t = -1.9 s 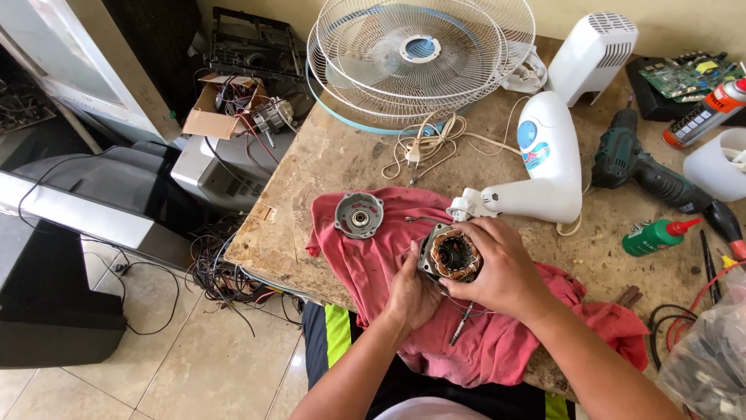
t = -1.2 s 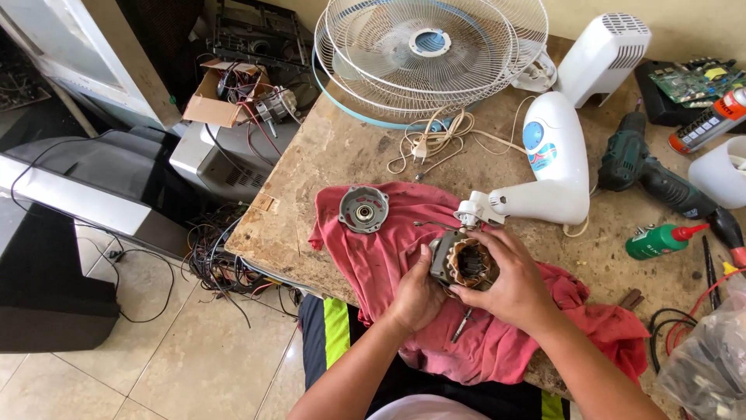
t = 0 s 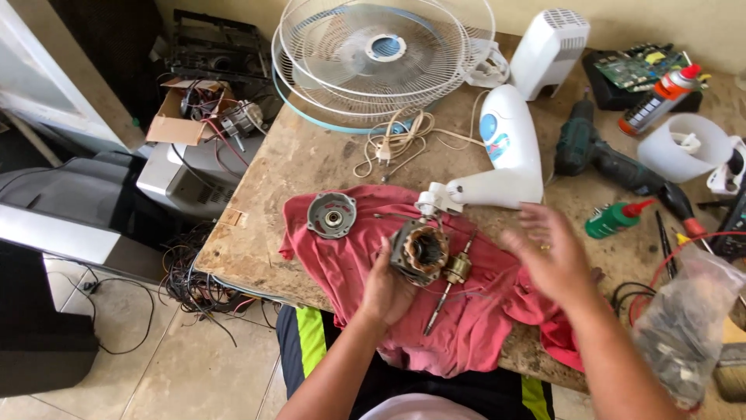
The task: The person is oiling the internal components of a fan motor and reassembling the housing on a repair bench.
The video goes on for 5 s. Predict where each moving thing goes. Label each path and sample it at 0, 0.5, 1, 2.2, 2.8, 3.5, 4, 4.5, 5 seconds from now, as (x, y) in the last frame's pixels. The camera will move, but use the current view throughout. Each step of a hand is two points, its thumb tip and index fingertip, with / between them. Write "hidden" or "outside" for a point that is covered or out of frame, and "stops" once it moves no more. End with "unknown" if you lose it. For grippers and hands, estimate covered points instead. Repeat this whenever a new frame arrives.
metal rotor with shaft: (457, 270) (463, 276) (596, 270) (484, 257) (480, 260) (471, 248) (456, 246) (450, 250) (440, 249)
left hand: (379, 236)/(415, 233) (379, 236)/(415, 232) (386, 237)/(410, 225) (387, 233)/(414, 226) (383, 229)/(419, 222) (386, 230)/(418, 226) (385, 230)/(415, 226) (383, 226)/(399, 225) (389, 232)/(402, 227)
right hand: (507, 239)/(526, 209) (481, 282)/(458, 264) (591, 299)/(603, 252) (477, 280)/(484, 236) (470, 283)/(479, 240) (463, 275)/(467, 231) (451, 271)/(457, 230) (448, 276)/(455, 237) (433, 265)/(448, 239)

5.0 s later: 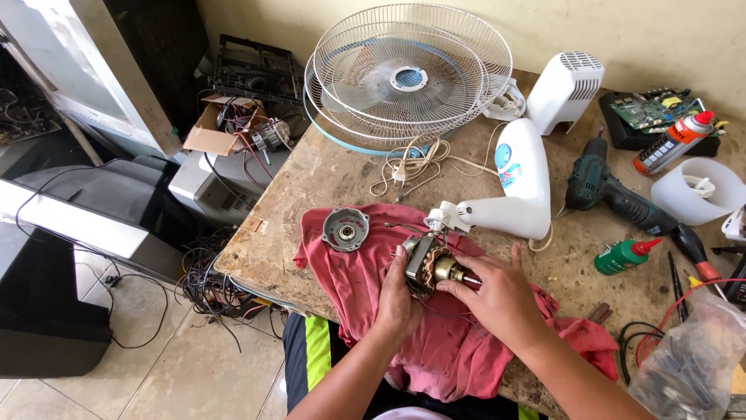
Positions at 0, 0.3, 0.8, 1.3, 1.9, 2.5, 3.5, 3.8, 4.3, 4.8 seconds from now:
fan motor stator with copper windings: (424, 264) (426, 263) (427, 264) (430, 266) (433, 268) (441, 272) (446, 278) (442, 278) (424, 273) (433, 272)
metal rotor with shaft: (448, 270) (445, 269) (446, 271) (447, 273) (453, 277) (413, 264) (416, 268) (411, 268) (392, 261) (454, 283)
left hand: (400, 249)/(413, 246) (399, 252)/(411, 248) (403, 251)/(418, 244) (406, 254)/(414, 245) (403, 257)/(398, 240) (390, 260)/(396, 241) (393, 255)/(393, 257) (389, 257)/(391, 255) (438, 289)/(413, 258) (441, 300)/(409, 257)
right hand: (439, 285)/(456, 261) (437, 290)/(450, 262) (447, 289)/(455, 263) (448, 293)/(454, 271) (430, 305)/(460, 240) (433, 305)/(448, 251) (438, 312)/(451, 257) (435, 309)/(448, 256) (441, 284)/(435, 243) (511, 313)/(516, 270)

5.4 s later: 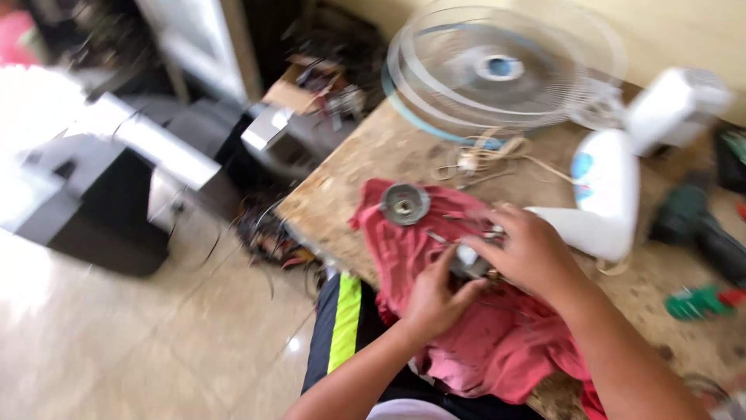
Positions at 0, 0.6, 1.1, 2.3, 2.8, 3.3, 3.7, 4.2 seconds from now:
metal rotor with shaft: (441, 239) (432, 239) (498, 272) (500, 271) hidden hidden hidden hidden
gray round motor end cap: (403, 204) (395, 195) (566, 220) (522, 283) (504, 281) stops
left hand: (488, 284)/(462, 240) (476, 288)/(458, 238) (480, 277)/(460, 238) (481, 276)/(459, 237) (478, 284)/(459, 237) (471, 275)/(460, 234) stops
right hand: (461, 241)/(472, 221) (376, 212)/(380, 176) (598, 219)/(565, 209) (511, 308)/(546, 267) (490, 308)/(535, 264) (489, 303)/(534, 254) stops

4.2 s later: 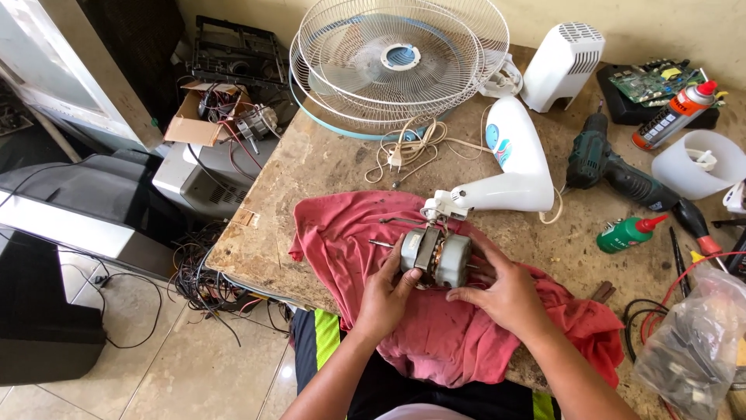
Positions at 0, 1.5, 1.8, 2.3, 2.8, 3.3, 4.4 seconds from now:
fan motor stator with copper windings: (423, 253) (425, 253) (424, 250) (427, 253) (425, 252) (413, 215) (404, 230)
gray round motor end cap: (453, 260) (448, 259) (449, 256) (450, 260) (444, 257) (411, 194) (427, 236)
left hand: (419, 272)/(403, 234) (421, 271)/(406, 232) (420, 269)/(404, 232) (423, 273)/(407, 234) (453, 271)/(408, 239) (395, 191)/(408, 199) (429, 251)/(384, 215)
right hand: (447, 298)/(475, 232) (435, 294)/(458, 230) (439, 288)/(462, 230) (436, 295)/(459, 231) (454, 311)/(472, 231) (473, 239)/(461, 216) (513, 311)/(517, 282)

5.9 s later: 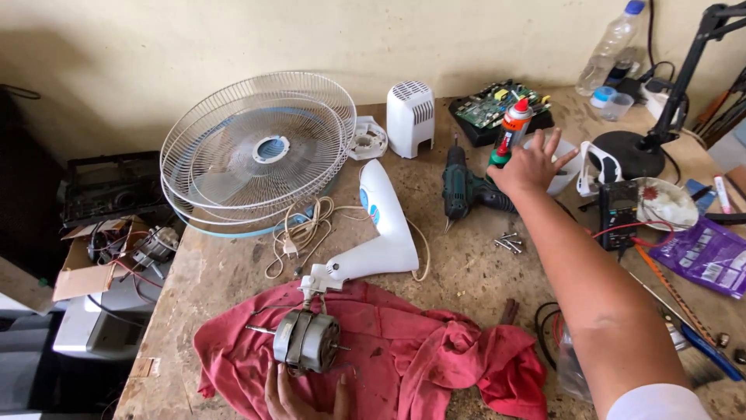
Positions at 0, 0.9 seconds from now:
red cloth: (379, 350) (366, 360)
left hand: (346, 371)/(277, 366) (419, 363)/(435, 343)
right hand: (487, 170)/(513, 155) (452, 362)/(443, 345)

